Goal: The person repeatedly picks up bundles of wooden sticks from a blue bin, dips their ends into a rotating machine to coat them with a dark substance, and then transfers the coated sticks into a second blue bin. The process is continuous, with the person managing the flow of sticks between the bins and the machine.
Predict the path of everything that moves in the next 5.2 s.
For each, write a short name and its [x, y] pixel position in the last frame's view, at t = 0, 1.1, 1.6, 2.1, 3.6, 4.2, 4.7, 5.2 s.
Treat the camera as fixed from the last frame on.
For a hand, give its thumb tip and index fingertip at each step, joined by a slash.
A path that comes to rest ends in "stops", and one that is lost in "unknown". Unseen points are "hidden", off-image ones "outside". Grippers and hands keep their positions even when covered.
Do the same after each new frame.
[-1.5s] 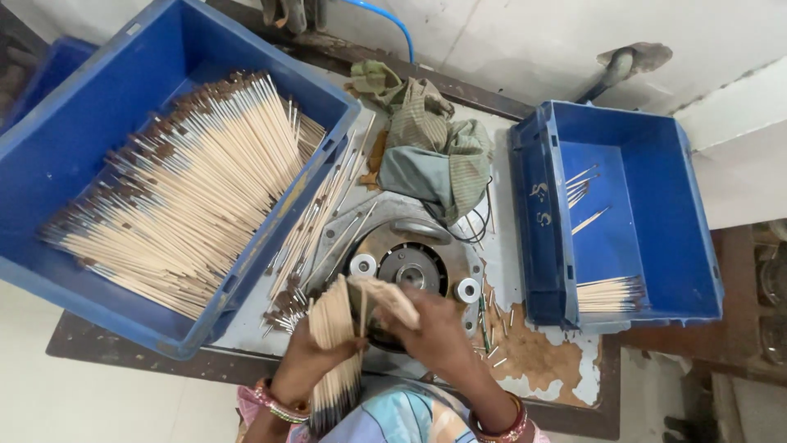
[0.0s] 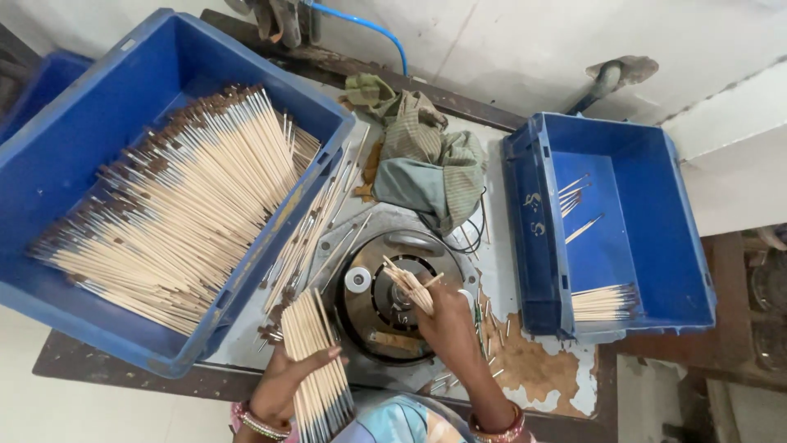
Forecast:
large bundle of wooden brush sticks: [316, 363] [337, 357] [321, 366] [336, 361] [348, 359] [350, 361] [302, 349] [256, 351]
small bundle of wooden brush sticks: [412, 289] [425, 313] [408, 292] [412, 293] [420, 310] [414, 313] [451, 318] [588, 288]
left hand: [330, 348]/[326, 333] [370, 359]/[371, 330] [336, 351]/[332, 332] [356, 353]/[347, 325] [369, 354]/[365, 333] [373, 365]/[364, 339] [323, 352]/[320, 340] [267, 370]/[275, 366]
right hand: [416, 306]/[417, 288] [411, 325]/[415, 309] [416, 308]/[415, 288] [433, 307]/[428, 278] [397, 320]/[401, 326] [388, 322]/[399, 325] [400, 322]/[391, 318] [567, 291]/[565, 281]

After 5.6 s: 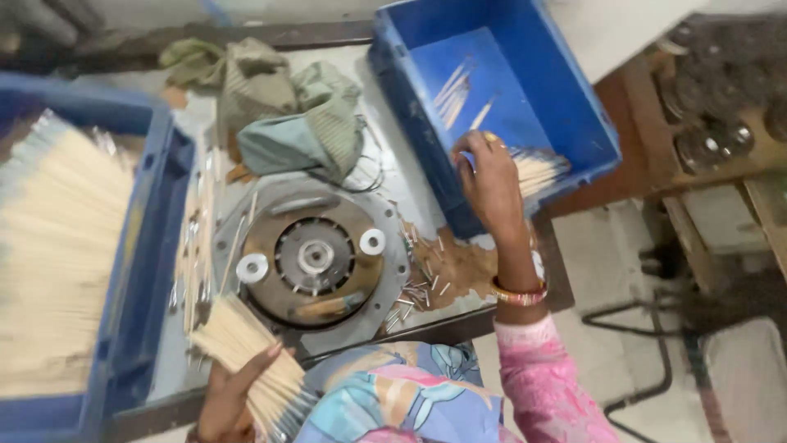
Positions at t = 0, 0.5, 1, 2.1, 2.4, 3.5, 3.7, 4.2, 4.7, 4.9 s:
large bundle of wooden brush sticks: [256, 364] [224, 351] [231, 381] [240, 356] [235, 349] [243, 372] [247, 354] [242, 375] [246, 354] [246, 364]
small bundle of wooden brush sticks: hidden [340, 224] [314, 254] [288, 293] [304, 252] [311, 254] [289, 302] [310, 256] [372, 232] [311, 241]
left hand: [272, 358]/[267, 336] [245, 333]/[236, 316] [239, 362]/[239, 339] [259, 356]/[248, 325] [255, 336]/[259, 322] [242, 355]/[244, 335] [269, 353]/[260, 322] [239, 353]/[244, 336] [273, 344]/[273, 322] [249, 340]/[254, 323]
right hand: [452, 167]/[451, 156] [358, 216]/[355, 230] [298, 261]/[305, 258] [293, 306]/[291, 301] [324, 256]/[318, 247] [321, 261]/[315, 256] [295, 310]/[293, 308] [327, 260]/[317, 248] [337, 263]/[327, 253] [337, 252]/[331, 232]

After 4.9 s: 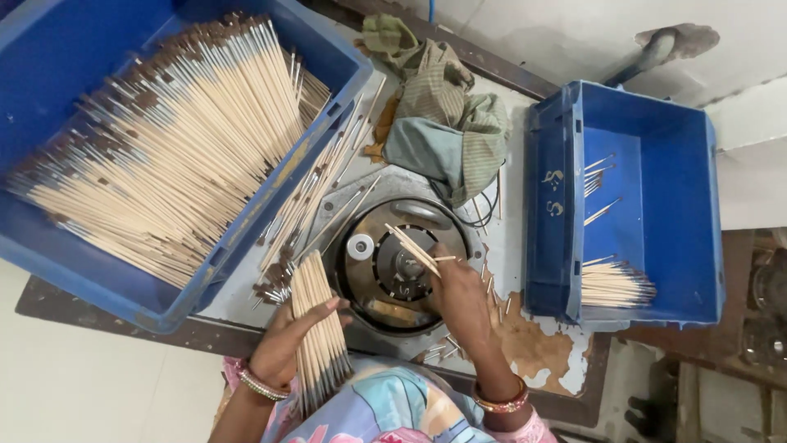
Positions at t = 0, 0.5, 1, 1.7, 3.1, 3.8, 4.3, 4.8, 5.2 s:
large bundle of wooden brush sticks: [317, 327] [336, 326] [310, 335] [323, 312] [308, 332] [321, 317] [325, 327] [319, 322] [335, 323]
small bundle of wooden brush sticks: [417, 251] [405, 289] [414, 252] [500, 276] [407, 263] [454, 258] [434, 265] [413, 259] [390, 285]
left hand: [333, 308]/[335, 295] [364, 331]/[365, 296] [330, 317]/[326, 303] [350, 308]/[349, 294] [321, 306]/[322, 296] [348, 314]/[350, 305] [342, 316]/[340, 296] [340, 313]/[338, 298] [361, 325]/[357, 307]
right hand: [434, 270]/[437, 252] [420, 314]/[412, 304] [429, 268]/[428, 246] [476, 289]/[473, 276] [429, 277]/[431, 253] [452, 287]/[447, 271] [419, 288]/[412, 269] [432, 272]/[435, 248] [402, 310]/[395, 294]

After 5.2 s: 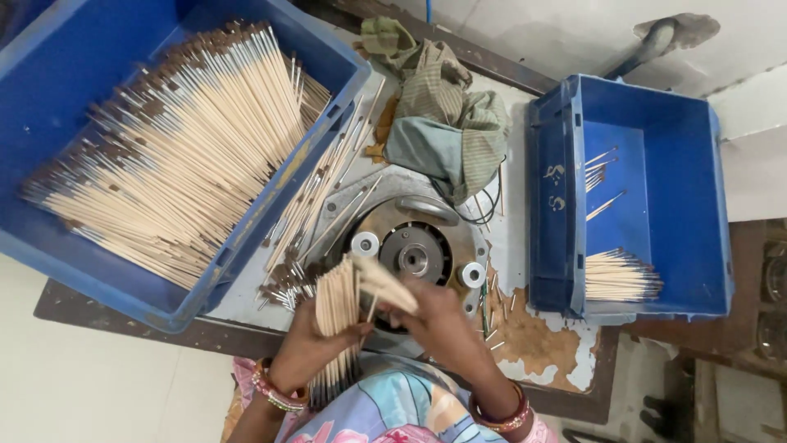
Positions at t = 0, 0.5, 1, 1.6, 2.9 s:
large bundle of wooden brush sticks: [336, 326] [312, 332] [336, 322] [330, 327] [319, 329]
small bundle of wooden brush sticks: [389, 287] [409, 261] [456, 284] [427, 277] [422, 261]
left hand: [361, 327]/[357, 309] [332, 317]/[324, 294] [367, 322]/[363, 300] [350, 323]/[346, 301] [330, 307]/[332, 295]
right hand: [401, 311]/[394, 296] [432, 280]/[431, 251] [444, 296]/[444, 283] [411, 297]/[405, 276] [439, 279]/[439, 252]

